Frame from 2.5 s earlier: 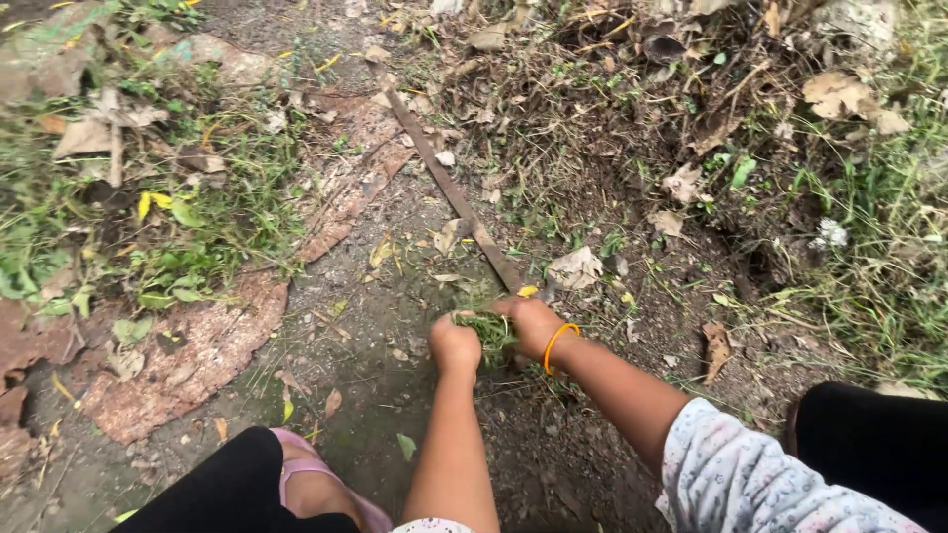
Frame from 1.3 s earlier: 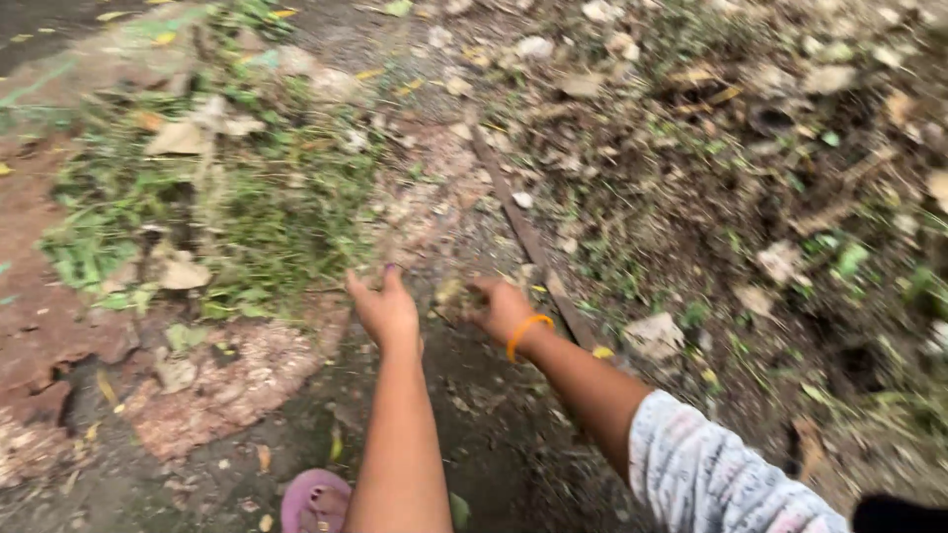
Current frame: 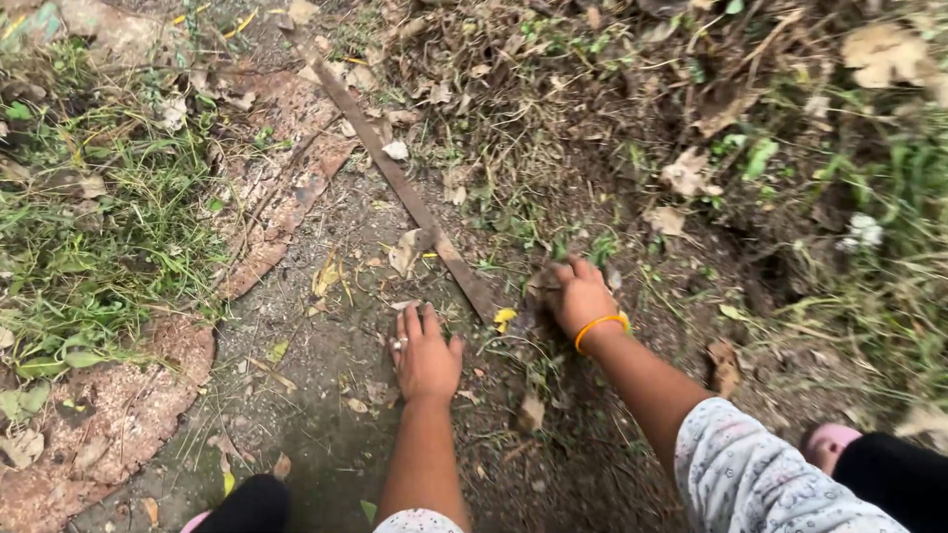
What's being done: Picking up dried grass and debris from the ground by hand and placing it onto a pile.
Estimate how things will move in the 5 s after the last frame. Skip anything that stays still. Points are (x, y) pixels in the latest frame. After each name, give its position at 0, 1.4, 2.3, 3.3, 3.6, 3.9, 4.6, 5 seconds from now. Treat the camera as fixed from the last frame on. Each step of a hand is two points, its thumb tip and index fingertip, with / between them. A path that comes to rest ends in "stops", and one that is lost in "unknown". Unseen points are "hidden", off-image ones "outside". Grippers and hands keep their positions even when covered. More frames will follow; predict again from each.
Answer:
small bunch of grass stems and debris: hidden (536, 351) (471, 351) hidden hidden hidden hidden hidden
left hand: (460, 338)/(429, 305) (537, 386)/(535, 345) (463, 367)/(463, 343) (377, 314)/(333, 282) (454, 386)/(433, 337) (494, 411)/(464, 364) (425, 284)/(395, 247) (448, 312)/(429, 275)
right hand: (553, 293)/(553, 267) (549, 364)/(545, 347) (476, 369)/(469, 340) (404, 349)/(393, 323) (500, 401)/(477, 355) (512, 401)/(494, 367) (429, 274)/(408, 247) (453, 299)/(432, 270)

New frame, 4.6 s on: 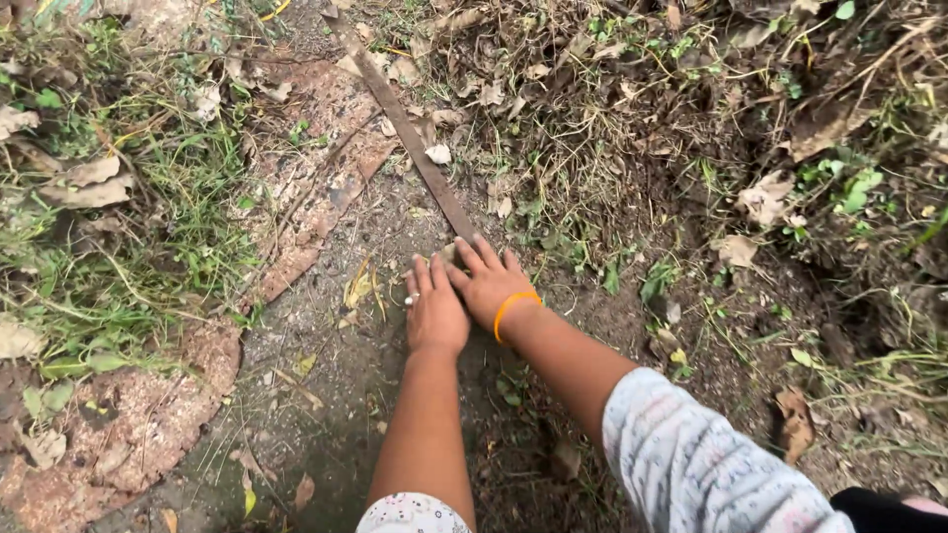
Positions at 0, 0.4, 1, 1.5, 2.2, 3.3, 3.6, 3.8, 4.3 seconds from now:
bunch of dry leaves and grass: hidden hidden hidden (620, 476) (620, 476) (620, 476) (609, 465) (603, 469) (605, 453)
left hand: (462, 300)/(433, 257) (485, 334)/(467, 291) (586, 447)/(582, 429) (588, 414)/(554, 369) (545, 380)/(535, 367) (565, 437)/(523, 399) (583, 435)/(556, 396) (571, 428)/(569, 392) (574, 507)/(569, 440)
right hand: (469, 293)/(449, 260) (493, 323)/(472, 287) (604, 450)/(591, 423) (723, 400)/(707, 358) (596, 368)/(599, 337) (720, 421)/(760, 389) (608, 450)/(615, 410) (607, 443)/(592, 409) (624, 482)/(615, 426)

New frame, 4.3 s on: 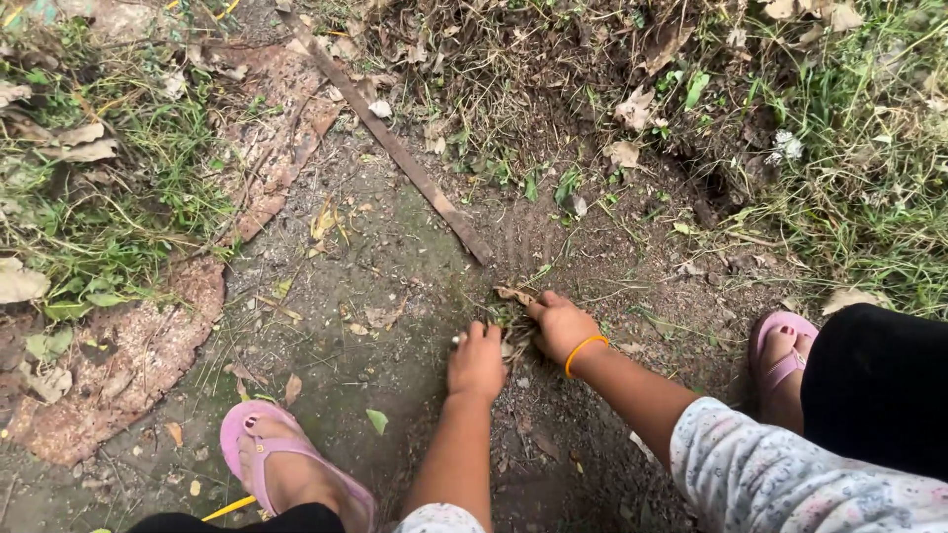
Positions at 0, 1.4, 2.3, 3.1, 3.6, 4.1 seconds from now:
bunch of dry leaves and grass: (515, 317) (506, 299) (401, 329) (89, 187) stops
left hand: (502, 373)/(491, 323) (470, 325)/(476, 321) (386, 328)/(381, 336) (154, 218)/(101, 221) (519, 335)/(501, 318) (511, 317)/(486, 292)
right hand: (539, 344)/(526, 303) (534, 296)/(519, 286) (399, 345)/(389, 332) (242, 247)/(233, 207) (523, 349)/(512, 328) (637, 305)/(636, 265)

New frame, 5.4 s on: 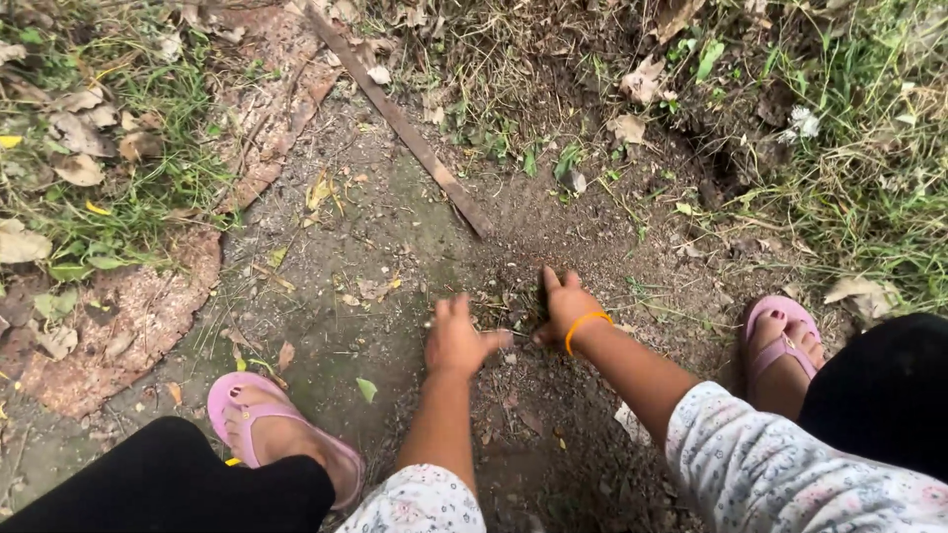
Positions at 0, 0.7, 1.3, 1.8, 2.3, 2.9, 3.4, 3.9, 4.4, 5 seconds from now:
clump of twigs and soil: (518, 308) (498, 297) (515, 306) (450, 303) (93, 115) hidden hidden hidden hidden hidden
handful of dark soil debris: hidden hidden hidden hidden hidden hidden hidden hidden (505, 351) (489, 313)
left hand: (499, 331)/(465, 297) (489, 329)/(471, 266) (500, 313)/(504, 293) (442, 303)/(439, 291) (159, 145)/(83, 154) (493, 308)/(459, 271) (514, 323)/(497, 280) (449, 327)/(454, 296) (496, 372)/(494, 355) (483, 336)/(480, 287)
right hand: (538, 337)/(546, 266) (521, 325)/(505, 248) (518, 310)/(511, 294) (452, 310)/(460, 289) (202, 150)/(205, 108) (499, 307)/(489, 278) (550, 284)/(544, 271) (536, 293)/(537, 283) (514, 357)/(517, 346) (498, 309)/(481, 275)

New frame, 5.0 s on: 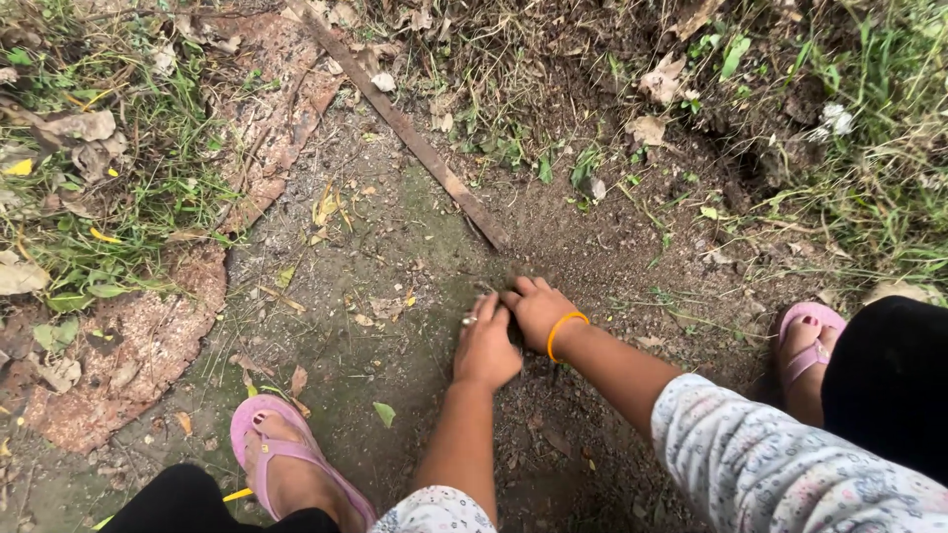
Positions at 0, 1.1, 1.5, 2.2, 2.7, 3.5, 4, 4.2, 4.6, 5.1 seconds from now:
handful of dark soil debris: (512, 326) (491, 339) (237, 190) hidden hidden hidden hidden hidden hidden hidden
left hand: (507, 349)/(503, 301) (481, 350)/(485, 336) (229, 228)/(177, 215) (489, 348)/(473, 321) (535, 381)/(531, 367) (516, 350)/(499, 309) (494, 348)/(487, 311) (484, 337)/(471, 304) (477, 346)/(480, 336) (488, 330)/(489, 325)
right hand: (522, 322)/(503, 288) (498, 366)/(486, 323) (276, 245)/(272, 146) (510, 341)/(492, 324) (562, 370)/(558, 361) (535, 336)/(520, 301) (513, 340)/(501, 306) (505, 343)/(484, 305) (514, 342)/(494, 319) (537, 347)/(525, 291)

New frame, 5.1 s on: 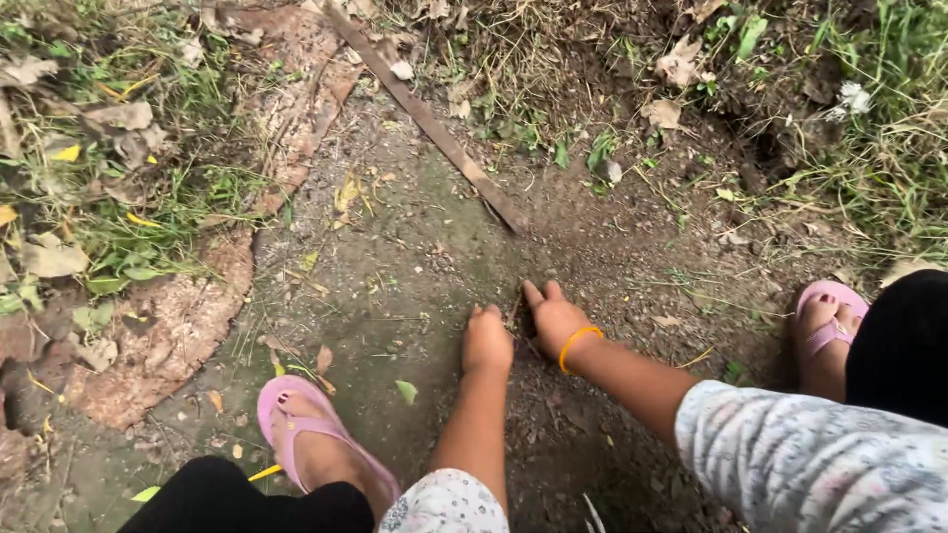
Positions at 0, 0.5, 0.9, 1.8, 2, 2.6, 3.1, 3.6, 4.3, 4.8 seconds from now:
large bunch of long green grass: hidden hidden hidden hidden hidden (896, 147) (896, 147) (896, 147) (939, 108) (836, 197)
left hand: (494, 323)/(495, 318) (508, 330)/(498, 312) (502, 334)/(500, 314) (317, 213)/(284, 199) (424, 234)/(401, 218) (573, 262)/(574, 219) (652, 248)/(656, 208) (765, 202)/(786, 157) (804, 160)/(833, 132) (705, 191)/(718, 161)
right hand: (543, 340)/(530, 283) (534, 335)/(513, 312) (524, 338)/(512, 312) (359, 205)/(332, 166) (471, 255)/(447, 229) (659, 258)/(633, 231) (703, 247)/(684, 227) (814, 183)/(812, 139) (919, 151)/(936, 111) (742, 215)/(777, 199)

